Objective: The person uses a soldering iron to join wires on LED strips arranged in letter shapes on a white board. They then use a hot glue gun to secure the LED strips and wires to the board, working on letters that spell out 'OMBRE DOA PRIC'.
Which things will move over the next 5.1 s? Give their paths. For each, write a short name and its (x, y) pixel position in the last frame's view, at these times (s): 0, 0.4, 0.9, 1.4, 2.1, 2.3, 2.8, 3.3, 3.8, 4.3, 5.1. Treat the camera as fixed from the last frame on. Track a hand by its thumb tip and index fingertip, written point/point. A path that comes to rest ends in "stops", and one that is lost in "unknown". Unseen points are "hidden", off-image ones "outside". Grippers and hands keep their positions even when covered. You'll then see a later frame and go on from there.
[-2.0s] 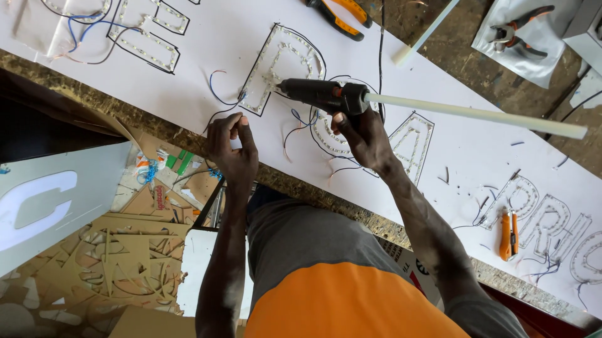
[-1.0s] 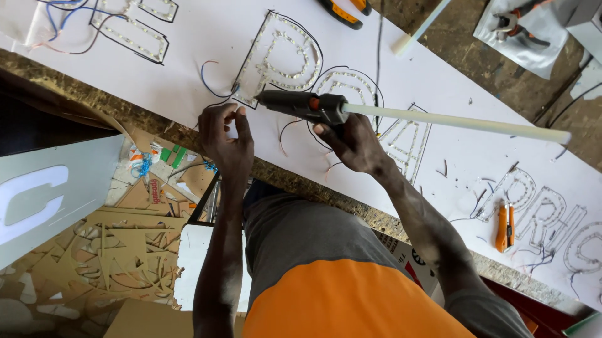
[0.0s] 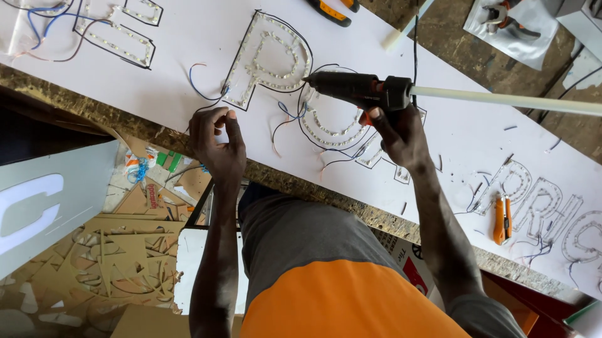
black hot glue gun: (361, 90) (350, 94) (350, 100) (335, 95) (346, 100) (345, 84) (357, 85) (359, 82) (355, 68) (361, 66) (360, 70)
left hand: (228, 112)/(227, 108) (229, 110)/(228, 107) (341, 140)/(342, 115) (383, 139)/(388, 109) (203, 107)/(201, 98) stops
right hand: (374, 107)/(366, 105) (356, 114)/(361, 113) (346, 121)/(354, 98) (369, 135)/(367, 131) (352, 120)/(352, 112) (354, 110)/(356, 105) (361, 108)/(365, 100) (366, 102)/(373, 101) (361, 91)/(369, 90) (370, 80)/(370, 72) (363, 86)/(371, 85)

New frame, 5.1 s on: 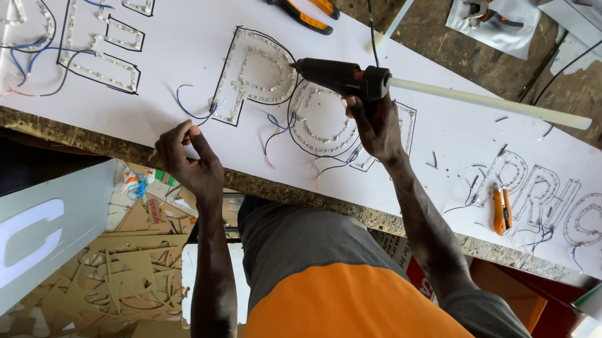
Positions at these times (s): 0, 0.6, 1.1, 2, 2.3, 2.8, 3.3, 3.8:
black hot glue gun: (344, 78) (354, 70) (361, 89) (362, 100) (366, 99) (387, 81) (388, 81) (408, 92)
left hand: (191, 128)/(190, 120) (194, 131)/(194, 124) (196, 129)/(195, 123) (280, 134)/(281, 129) (259, 134)/(261, 129) stops
right hand: (348, 94)/(357, 91) (367, 82)/(361, 80) (368, 108)/(369, 98) (374, 115)/(381, 115) (374, 115)/(386, 112) (399, 97)/(408, 100) (397, 96)/(406, 98) (422, 106)/(419, 86)

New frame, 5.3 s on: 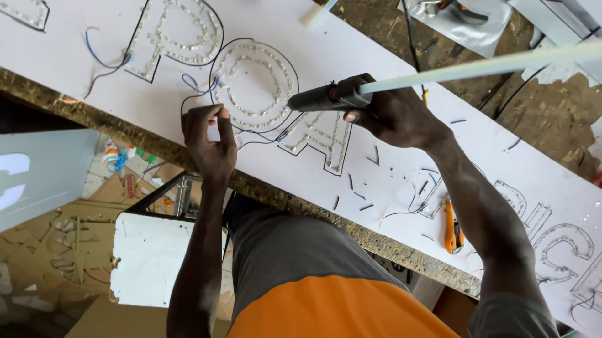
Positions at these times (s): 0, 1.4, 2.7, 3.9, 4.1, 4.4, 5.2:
black hot glue gun: (333, 97) (277, 98) (272, 86) (275, 82) (264, 73) (259, 60) (383, 86)
left hand: (225, 111)/(225, 106) (211, 112)/(212, 106) (171, 92)/(174, 83) (125, 64)/(120, 46) (84, 72)/(65, 47) (39, 48)/outside outside
right hand: (342, 115)/(347, 99) (280, 109)/(307, 109) (284, 99)/(309, 100) (296, 119)/(297, 110) (275, 113)/(273, 87) (258, 96)/(258, 68) (389, 60)/(433, 37)

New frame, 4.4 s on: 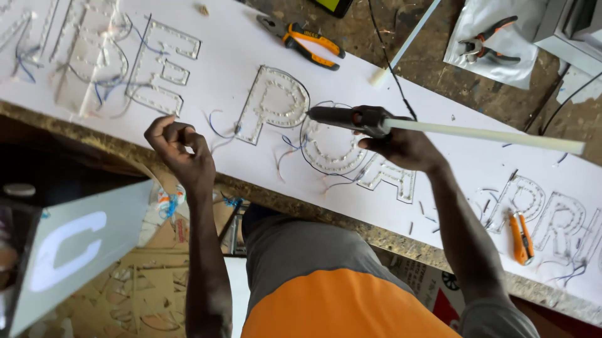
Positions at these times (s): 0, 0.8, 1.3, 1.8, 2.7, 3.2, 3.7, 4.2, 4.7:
black hot glue gun: (352, 119) (536, 152) (438, 74) (366, 70) (317, 60) (281, 68) (189, 83) (182, 80) (191, 83)
left hand: (189, 132)/(170, 117) (363, 35)/(394, 41) (227, 23)/(233, 17) (194, 45)/(205, 43) (155, 32)/(164, 34) (137, 50)/(143, 40) (84, 42)/(86, 36) (74, 51)/(77, 46) (74, 55)/(72, 51)
right hand: (353, 147)/(350, 125) (554, 142)/(561, 119) (403, 84)/(418, 88) (336, 71)/(351, 82) (287, 63)/(306, 66) (250, 76)/(273, 74) (172, 111)/(188, 88) (172, 110)/(185, 91) (183, 110)/(193, 101)

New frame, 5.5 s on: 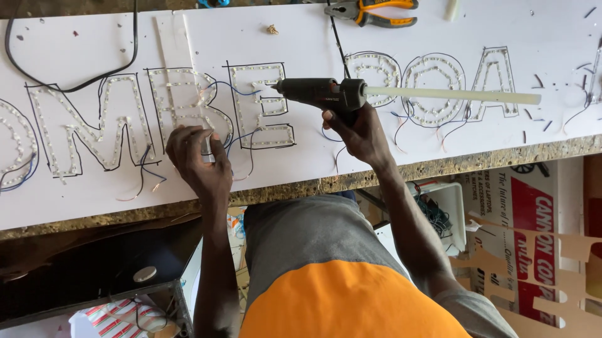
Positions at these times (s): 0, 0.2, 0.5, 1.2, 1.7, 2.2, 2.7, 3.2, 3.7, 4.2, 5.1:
black hot glue gun: (323, 93) (317, 92) (320, 89) (337, 90) (340, 83) (358, 81) (351, 84) (369, 82) (348, 87) (324, 84) (306, 121)
short loose blue wire: (234, 89) (234, 89) (234, 89) (190, 107) (225, 143) (222, 145) (195, 95) outside hidden hidden hidden
left hand: (211, 133)/(211, 132) (210, 134)/(211, 132) (212, 133)/(212, 132) (181, 84)/(180, 86) (225, 151)/(223, 151) (219, 153)/(217, 146) (202, 106)/(191, 105) (234, 15)/(227, 6) (214, 131)/(213, 127) (215, 150)/(212, 151) (222, 145)/(217, 148)
right hand: (322, 115)/(325, 108) (316, 112)/(321, 106) (316, 110)/(323, 104) (336, 111)/(335, 114) (339, 102)/(332, 105) (357, 103)/(348, 107) (348, 102)/(343, 108) (365, 100)/(363, 107) (350, 114)/(347, 100) (333, 108)/(333, 103) (313, 141)/(313, 128)

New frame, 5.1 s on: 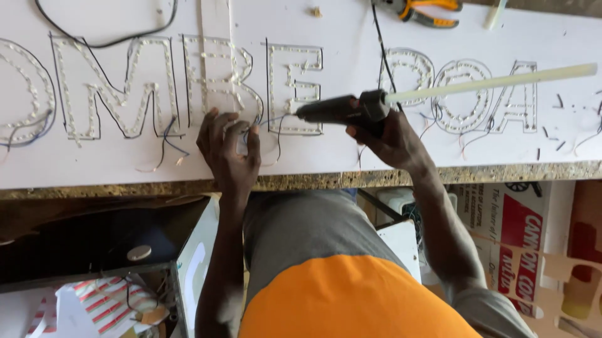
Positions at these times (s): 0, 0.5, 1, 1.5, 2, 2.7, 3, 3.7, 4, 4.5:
black hot glue gun: (345, 111) (343, 111) (346, 112) (344, 111) (359, 104) (347, 86) (345, 89) (343, 78) (354, 73) (349, 69)
left hand: (254, 125)/(248, 128) (273, 126)/(269, 128) (282, 115)/(276, 117) (281, 117)/(273, 107) (280, 117)/(267, 103) (244, 120)/(240, 118) stops
right hand: (351, 132)/(351, 118) (349, 130)/(347, 113) (355, 136)/(353, 121) (350, 133)/(351, 117) (362, 121)/(367, 111) (348, 107)/(356, 105) (344, 111)/(354, 109) (347, 98)/(353, 99) (354, 93)/(360, 92) (350, 89)/(357, 86)

